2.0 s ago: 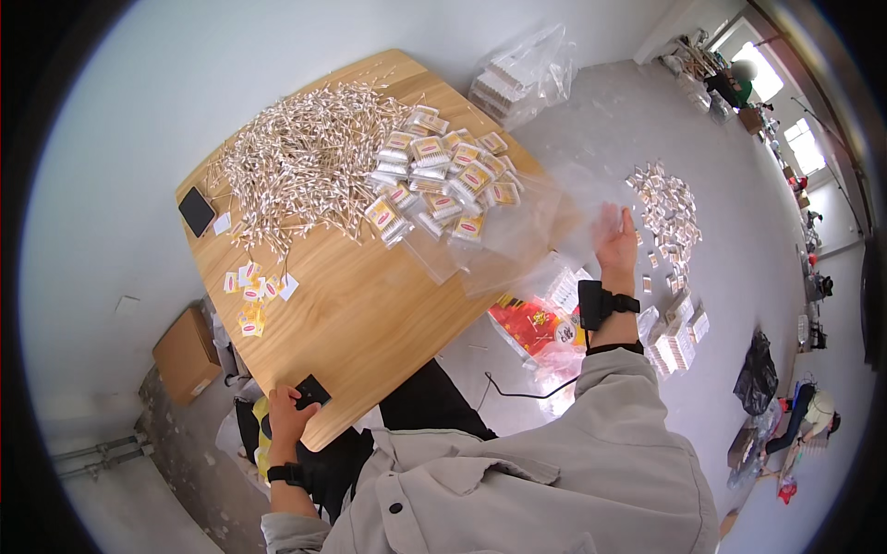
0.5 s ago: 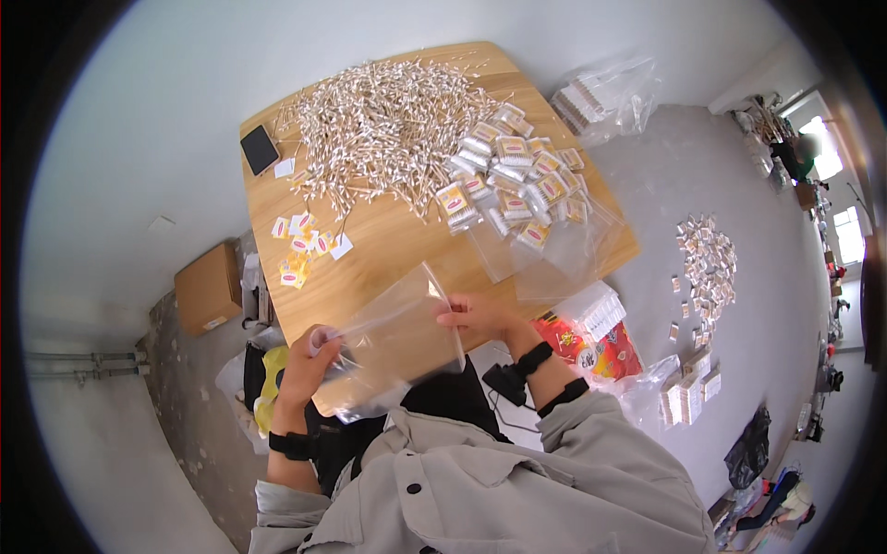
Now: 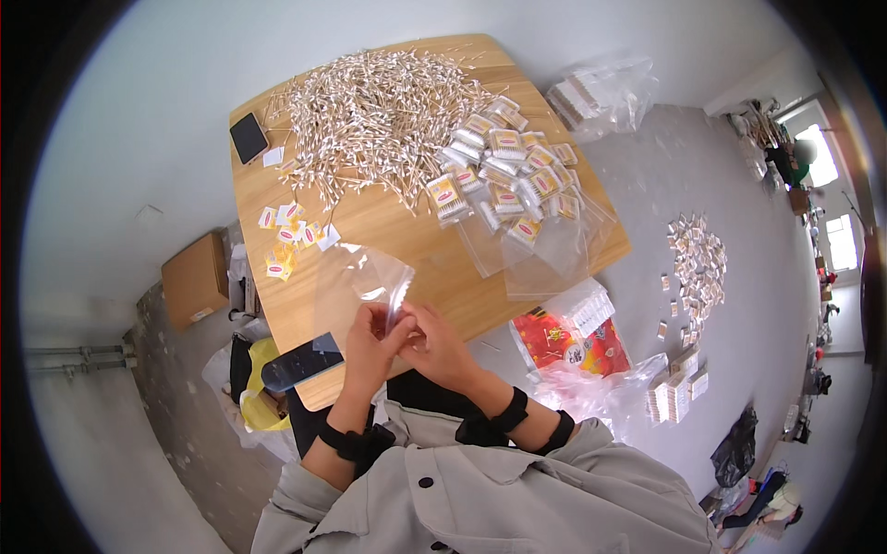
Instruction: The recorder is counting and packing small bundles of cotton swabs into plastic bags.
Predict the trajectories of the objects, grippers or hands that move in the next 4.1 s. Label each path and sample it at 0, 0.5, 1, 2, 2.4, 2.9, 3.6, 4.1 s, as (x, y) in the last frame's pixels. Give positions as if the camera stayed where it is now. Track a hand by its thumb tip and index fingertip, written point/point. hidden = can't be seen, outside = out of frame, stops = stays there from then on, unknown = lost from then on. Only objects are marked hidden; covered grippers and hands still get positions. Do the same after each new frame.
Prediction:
clear plastic zip bag: (363, 288) (381, 284) (382, 280) (383, 286) (389, 294) (377, 312) (411, 294) (404, 301)
left hand: (410, 321)/(395, 312) (389, 330)/(387, 323) (409, 337)/(408, 332) (411, 328)/(408, 331) (397, 318)/(394, 321) (341, 312)/(331, 314) (375, 328)/(372, 314) (385, 325)/(365, 308)
right hand: (400, 340)/(398, 308) (407, 331)/(405, 311) (410, 320)/(405, 321) (422, 318)/(419, 318) (417, 323)/(422, 321) (435, 361)/(437, 359) (450, 313)/(447, 291) (437, 314)/(436, 301)

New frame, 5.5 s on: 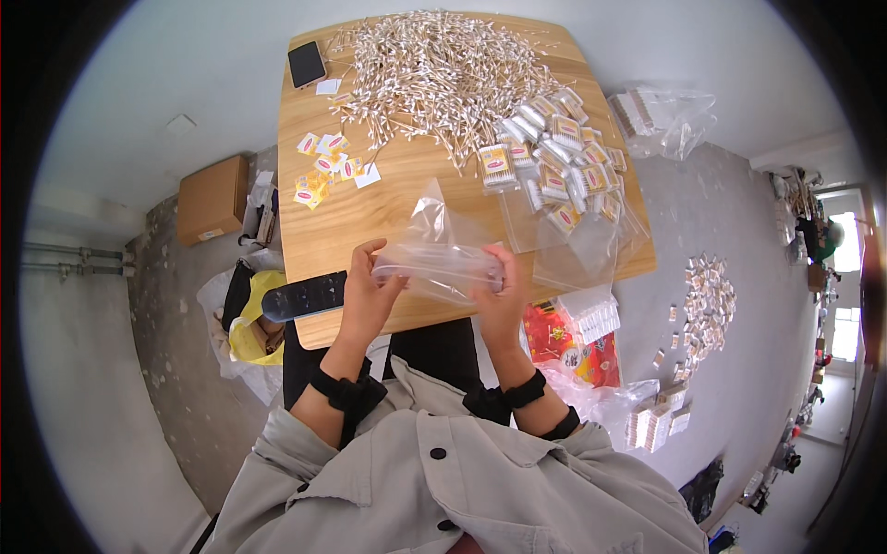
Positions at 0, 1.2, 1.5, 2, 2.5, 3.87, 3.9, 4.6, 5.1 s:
clear plastic zip bag: (437, 249) (445, 267) (429, 270) (441, 269) (426, 268) (421, 262) (422, 263) (426, 257) (422, 249)
left hand: (401, 263)/(393, 259) (418, 297)/(419, 287) (376, 281)/(386, 251) (388, 288)/(382, 275) (373, 265)/(367, 264) (392, 278)/(383, 248) (400, 277)/(390, 242) (406, 285)/(412, 275) (404, 278)/(406, 276)
right hand: (477, 271)/(485, 250) (486, 275)/(490, 256) (455, 298)/(452, 266) (488, 274)/(486, 259) (471, 289)/(470, 271) (453, 266)/(455, 255) (453, 263)/(456, 253) (461, 241)/(464, 233) (438, 258)/(437, 257)

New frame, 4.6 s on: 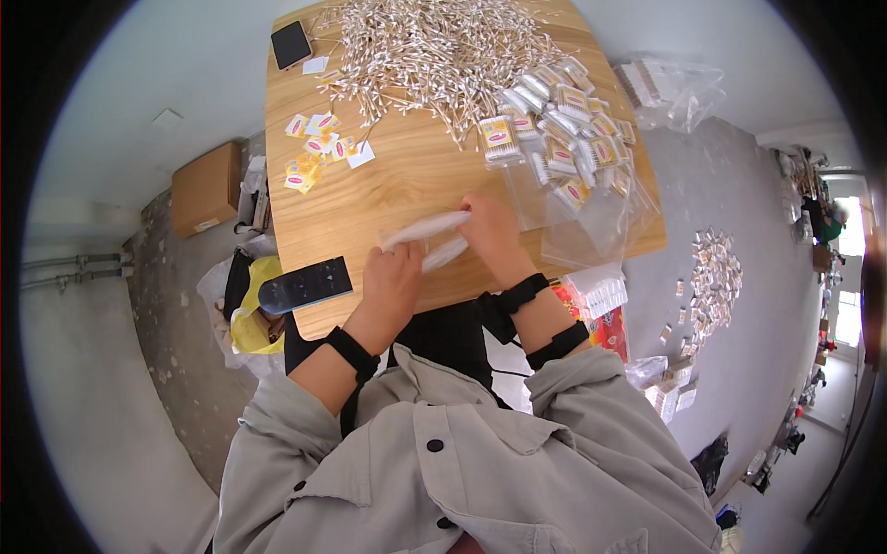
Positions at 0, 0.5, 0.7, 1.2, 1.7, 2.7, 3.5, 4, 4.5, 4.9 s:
clear plastic zip bag: (427, 238) (422, 230) (420, 225) (420, 231) (425, 230) (422, 223) (416, 198) stops
cotton swab packs with yellow labels: (498, 136) (498, 136) (498, 136) (498, 136) (498, 136) (498, 136) (496, 134) (597, 158) (590, 152) (519, 191)
left hand: (407, 269)/(412, 257) (404, 261)/(406, 259) (399, 255)/(399, 250) (396, 260)/(390, 256) (398, 263)/(390, 261) (389, 264)/(385, 248) (411, 273)/(425, 244) (377, 289)/(384, 266) (369, 291)/(374, 272) (450, 268)/(437, 201)
right hand: (463, 220)/(466, 210) (439, 238)/(438, 237) (439, 233)/(441, 228) (441, 244)/(444, 240) (439, 229)/(439, 225) (431, 242)/(431, 240) (492, 152)/(517, 134) (601, 164)/(606, 155) (597, 156)/(602, 142) (533, 210)/(543, 183)

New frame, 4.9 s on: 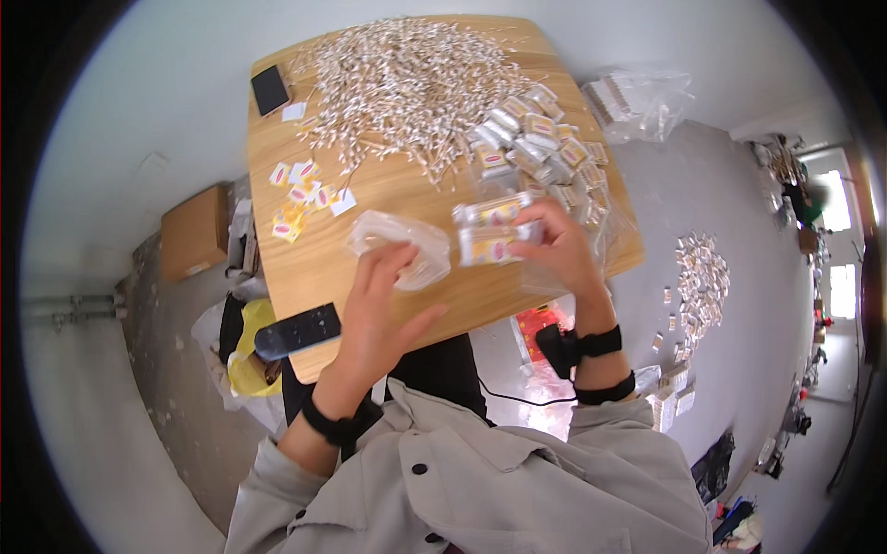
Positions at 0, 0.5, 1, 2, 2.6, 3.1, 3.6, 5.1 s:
clear plastic zip bag: (405, 245) (405, 245) (405, 245) (405, 245) (405, 245) (393, 258) (386, 275) (372, 291)
cotton swab packs with yellow labels: (495, 230) (407, 260) (396, 263) (372, 292) (417, 298) (419, 265) (404, 266) (367, 281)
left hand: (434, 310)/(417, 248) (398, 289)/(371, 282) (369, 274)/(374, 259) (352, 285)/(380, 270) (375, 268)/(342, 252) (389, 274)/(371, 264) (393, 305)/(386, 304) (336, 308)/(313, 295)
right hand: (510, 246)/(518, 218) (421, 283)/(420, 259) (405, 276)/(422, 249) (394, 292)/(395, 270) (422, 291)/(410, 281) (417, 259)/(416, 250) (399, 262)/(393, 253) (370, 282)/(364, 273)

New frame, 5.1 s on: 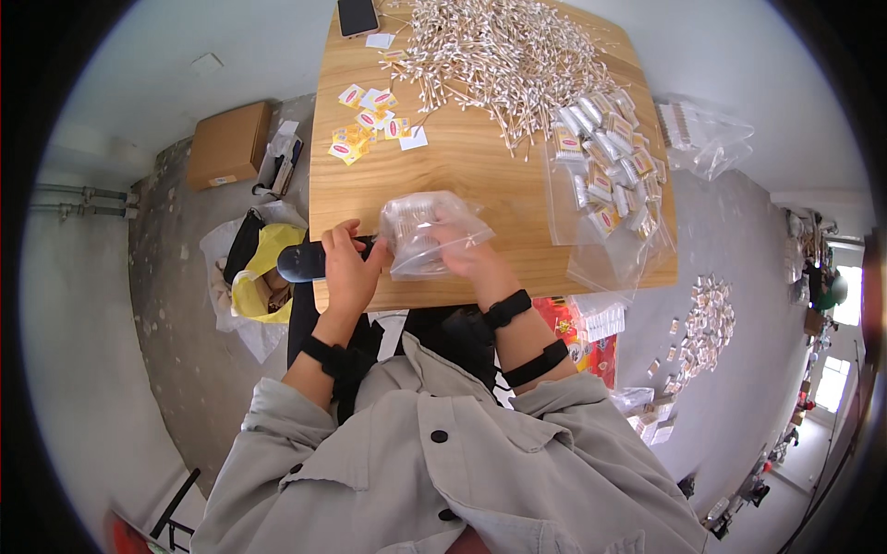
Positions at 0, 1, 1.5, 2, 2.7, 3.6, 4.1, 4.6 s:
clear plastic zip bag: (434, 233) (428, 237) (430, 222) (425, 216) (433, 217) (431, 219) stops
cotton swab packs with yellow labels: (643, 224) (643, 224) (643, 224) (643, 224) (643, 224) (641, 216) (527, 232) (520, 230)
left hand: (380, 243)/(358, 224) (373, 219)/(372, 207) (420, 291)/(421, 250) (400, 259)/(407, 230) (398, 277)/(405, 228) (401, 273)/(406, 229) (409, 269)/(410, 228) (404, 262)/(408, 230)
right hand: (420, 226)/(416, 216) (404, 223)/(411, 205) (406, 209)/(411, 205) (393, 232)/(394, 234) (631, 244)/(654, 226) (631, 216)/(643, 196) (529, 248)/(536, 222) (515, 247)/(532, 219)

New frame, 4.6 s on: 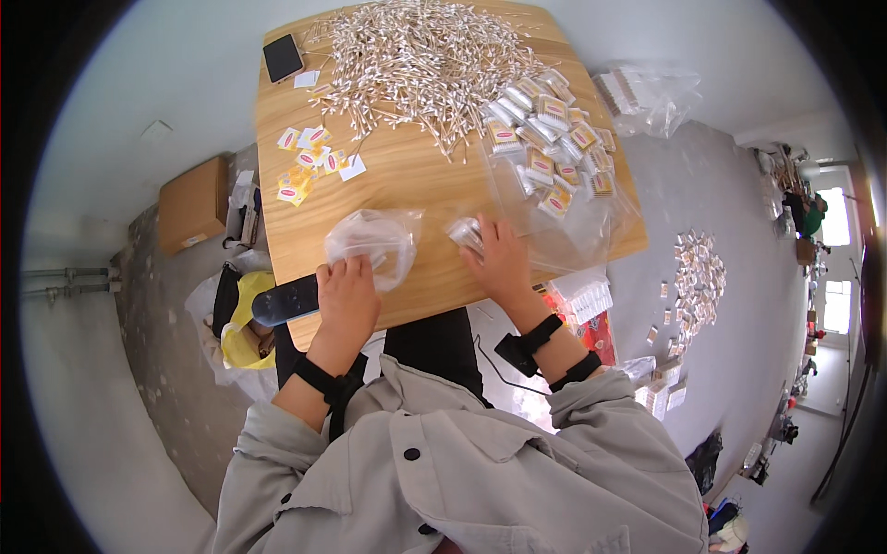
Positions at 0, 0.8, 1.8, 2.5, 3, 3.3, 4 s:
clear plastic zip bag: (373, 245) (372, 242) (380, 225) (372, 223) (404, 229) (400, 238) (411, 241)
cotton swab packs with yellow labels: (467, 233) (427, 277) (394, 227) (372, 218) (394, 229) (388, 238) hidden
left hand: (366, 287)/(363, 256) (378, 299)/(367, 264) (378, 285)/(380, 251) (375, 289)/(390, 255) (391, 258)/(387, 221) (372, 229)/(364, 216) (401, 260)/(402, 237)
right hand: (470, 249)/(481, 218) (440, 283)/(428, 256) (394, 220)/(388, 224) (380, 219)/(380, 193) (400, 235)/(405, 220) (392, 242)/(402, 225) (395, 236)/(397, 227)

